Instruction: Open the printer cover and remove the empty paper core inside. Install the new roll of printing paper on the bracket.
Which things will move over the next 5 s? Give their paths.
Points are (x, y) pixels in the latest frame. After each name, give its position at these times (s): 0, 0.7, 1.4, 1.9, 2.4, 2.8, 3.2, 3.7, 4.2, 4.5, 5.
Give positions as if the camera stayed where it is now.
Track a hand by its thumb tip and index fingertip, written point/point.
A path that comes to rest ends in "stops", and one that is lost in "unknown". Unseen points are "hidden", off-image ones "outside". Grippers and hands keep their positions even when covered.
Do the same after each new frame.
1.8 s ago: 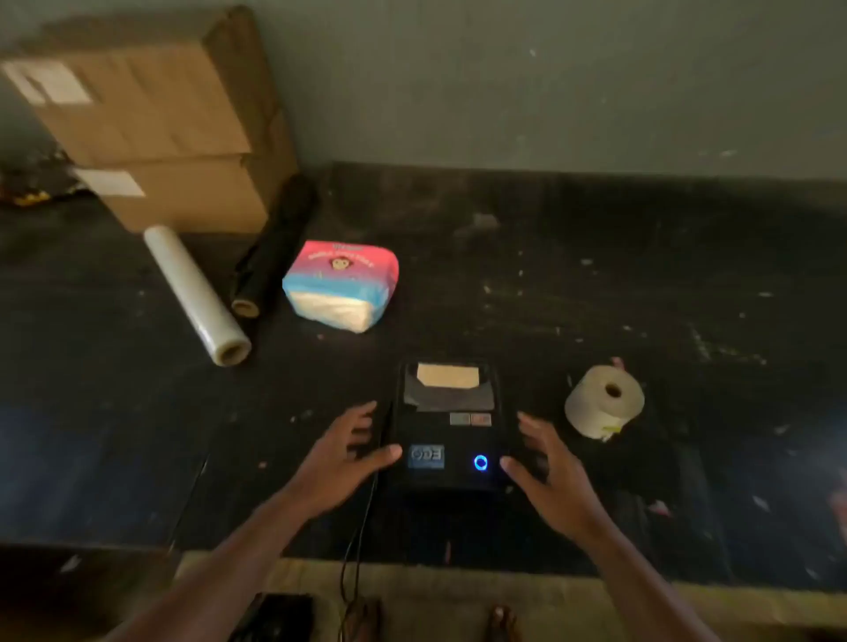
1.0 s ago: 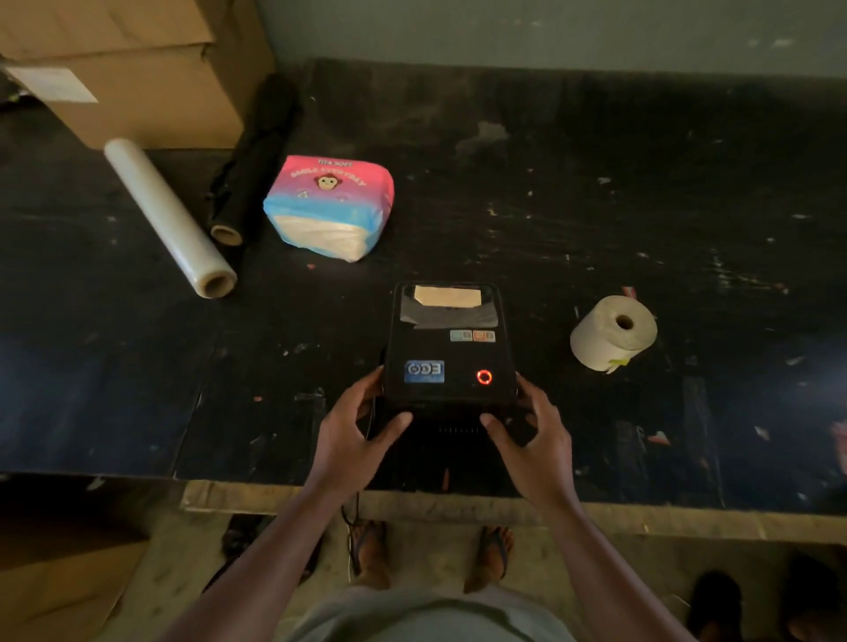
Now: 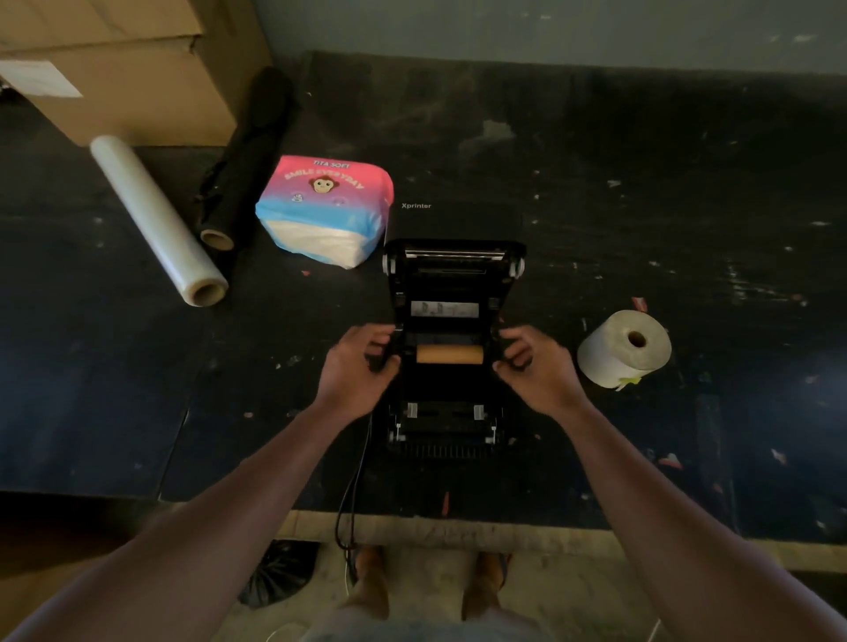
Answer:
empty brown cardboard core: (450, 355) (457, 341) (567, 409) (626, 451) (667, 489) (656, 483) (618, 458) stops
white printing paper roll: (625, 349) (625, 349) (625, 349) (625, 349) (625, 349) (628, 349) (623, 344) (640, 362) (601, 359) (593, 354) (521, 350)
black roll holder spindle: (410, 355) (457, 341) (564, 408) (589, 414) (569, 433) (567, 435) (567, 435) (567, 435) (567, 435) (567, 435) (575, 446)
black spindle end guide: (487, 353) (501, 336) (629, 446) hidden hidden hidden hidden hidden hidden hidden hidden
small yellow-green sticker: (630, 381) (630, 381) (630, 381) (630, 381) (630, 381) (632, 377) (634, 373) (667, 372) (644, 416) hidden hidden
left hand: (395, 362)/(391, 329) (424, 343)/(415, 325) (532, 394)/(527, 376) (571, 404)/(573, 386) (556, 403)/(554, 382) (641, 386)/(630, 335) (645, 367)/(623, 329) (665, 355)/(616, 344) (623, 350)/(580, 340) (594, 341)/(578, 349) (510, 347)/(502, 338)
right hand: (497, 369)/(500, 336) (500, 338)/(495, 330) (613, 444)/(629, 429) (651, 474)/(637, 453) (681, 510)/(681, 498) (663, 504)/(667, 494) (614, 480)/(630, 471) (674, 379)/(691, 362) (653, 418)/(656, 417) (613, 456)/(617, 450) (567, 408)/(552, 372)

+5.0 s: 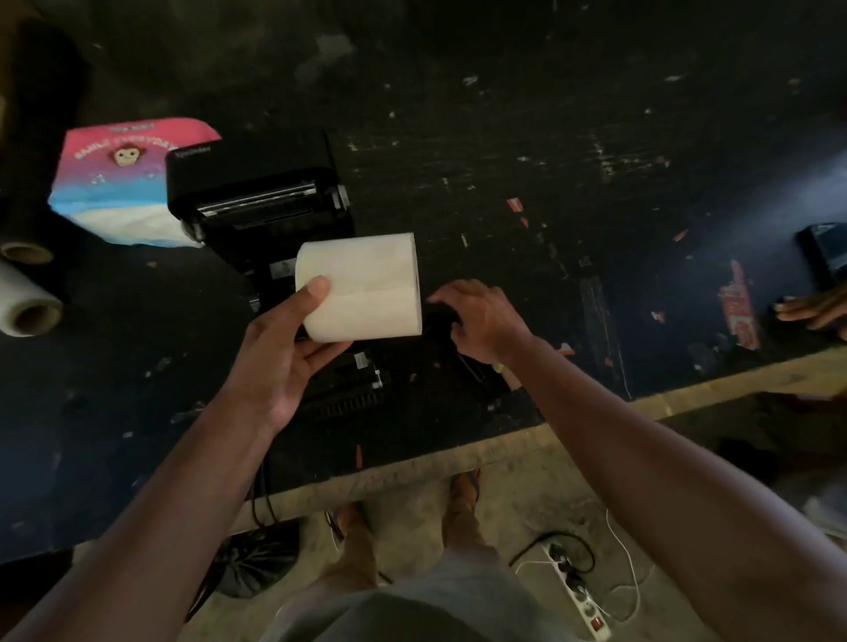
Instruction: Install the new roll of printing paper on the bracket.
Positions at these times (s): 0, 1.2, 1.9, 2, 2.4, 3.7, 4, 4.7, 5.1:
white printing paper roll: (359, 287) (350, 299) (445, 302) (469, 304) (546, 302) (649, 338) (641, 349) (569, 323) (466, 326)
black roll holder spindle: (470, 364) (459, 283) (385, 298) (410, 296) (490, 286) (597, 310) (592, 323) (513, 303) hidden
black spindle end guide: hidden hidden hidden hidden hidden (526, 324) (555, 306) (521, 303) hidden
left hand: (326, 288)/(330, 280) (309, 306)/(315, 296) (415, 299)/(403, 289) (444, 295)/(425, 288) (534, 288)/(499, 278) (525, 340)/(538, 312) (550, 316)/(555, 297) (510, 308)/(515, 288) (413, 318)/(420, 307)
right hand: (452, 331)/(430, 299) (504, 276)/(510, 254) (509, 296)/(497, 300) (522, 297)/(516, 302) (587, 301)/(585, 310) (689, 352)/(685, 353) (681, 362)/(675, 364) (612, 325)/(605, 336) (503, 323)/(514, 318)

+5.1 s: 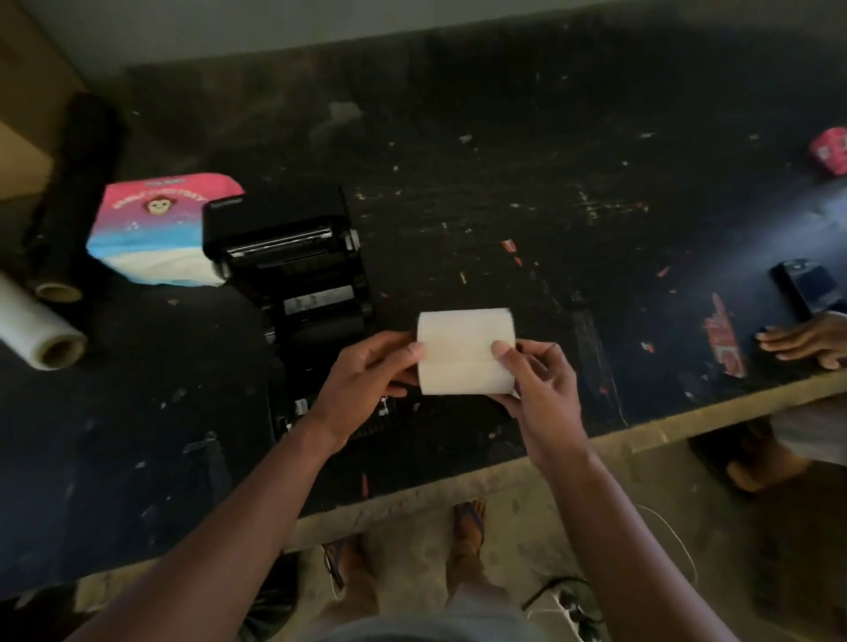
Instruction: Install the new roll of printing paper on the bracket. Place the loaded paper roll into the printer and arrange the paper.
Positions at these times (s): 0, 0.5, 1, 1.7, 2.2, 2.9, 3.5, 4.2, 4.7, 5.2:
white printing paper roll: (466, 352) (309, 362) (325, 339) (325, 340) (328, 341) (326, 341) (327, 345) stops
left hand: (418, 345)/(424, 336) (283, 403)/(269, 369) (300, 378)/(277, 345) (299, 374)/(276, 342) (302, 373)/(282, 344) (299, 366)/(287, 357) (301, 371)/(298, 381) (300, 385)/(296, 387) stops
right hand: (499, 347)/(509, 345) (343, 369)/(356, 335) (355, 354)/(362, 325) (359, 354)/(368, 323) (352, 352)/(365, 328) (359, 359)/(368, 336) (362, 368)/(368, 364) (361, 374)/(361, 370) (361, 373)/(365, 371) (366, 374)/(369, 374)

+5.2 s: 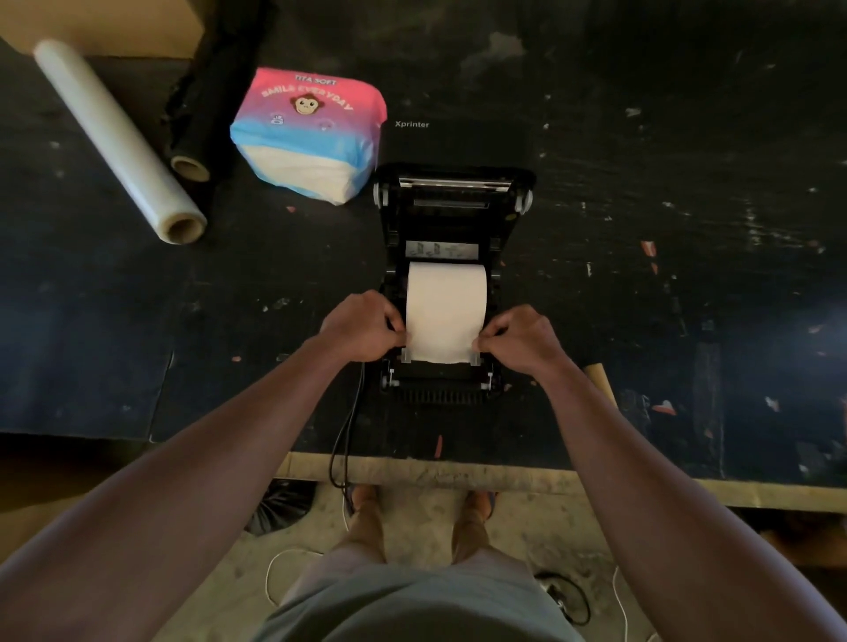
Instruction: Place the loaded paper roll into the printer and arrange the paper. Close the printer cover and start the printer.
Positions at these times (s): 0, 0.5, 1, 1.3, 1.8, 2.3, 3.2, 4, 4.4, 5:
black label printer cover: (453, 175) (453, 175) (453, 175) (453, 175) (453, 175) (453, 175) (453, 175) (457, 191) (446, 298) (445, 322)
white printing paper roll: (446, 304) (446, 307) (445, 309) (446, 310) (444, 310) (445, 311) (446, 309) (437, 515) stops
left hand: (407, 336)/(405, 335) (409, 339)/(397, 339) (407, 339)/(403, 336) (408, 364)/(409, 353) (424, 384)/(429, 356) (420, 391)/(420, 381) (411, 443)/(418, 424) (378, 147)/(388, 160) (372, 356)/(367, 312) (381, 389)/(364, 349)
right hand: (476, 342)/(478, 343) (478, 337)/(487, 339) (443, 392)/(444, 365) (448, 388)/(445, 373) (454, 386)/(442, 357) (454, 395)/(452, 390) (452, 433)/(454, 428) (539, 142)/(530, 193) (518, 361)/(531, 325) (508, 394)/(520, 364)

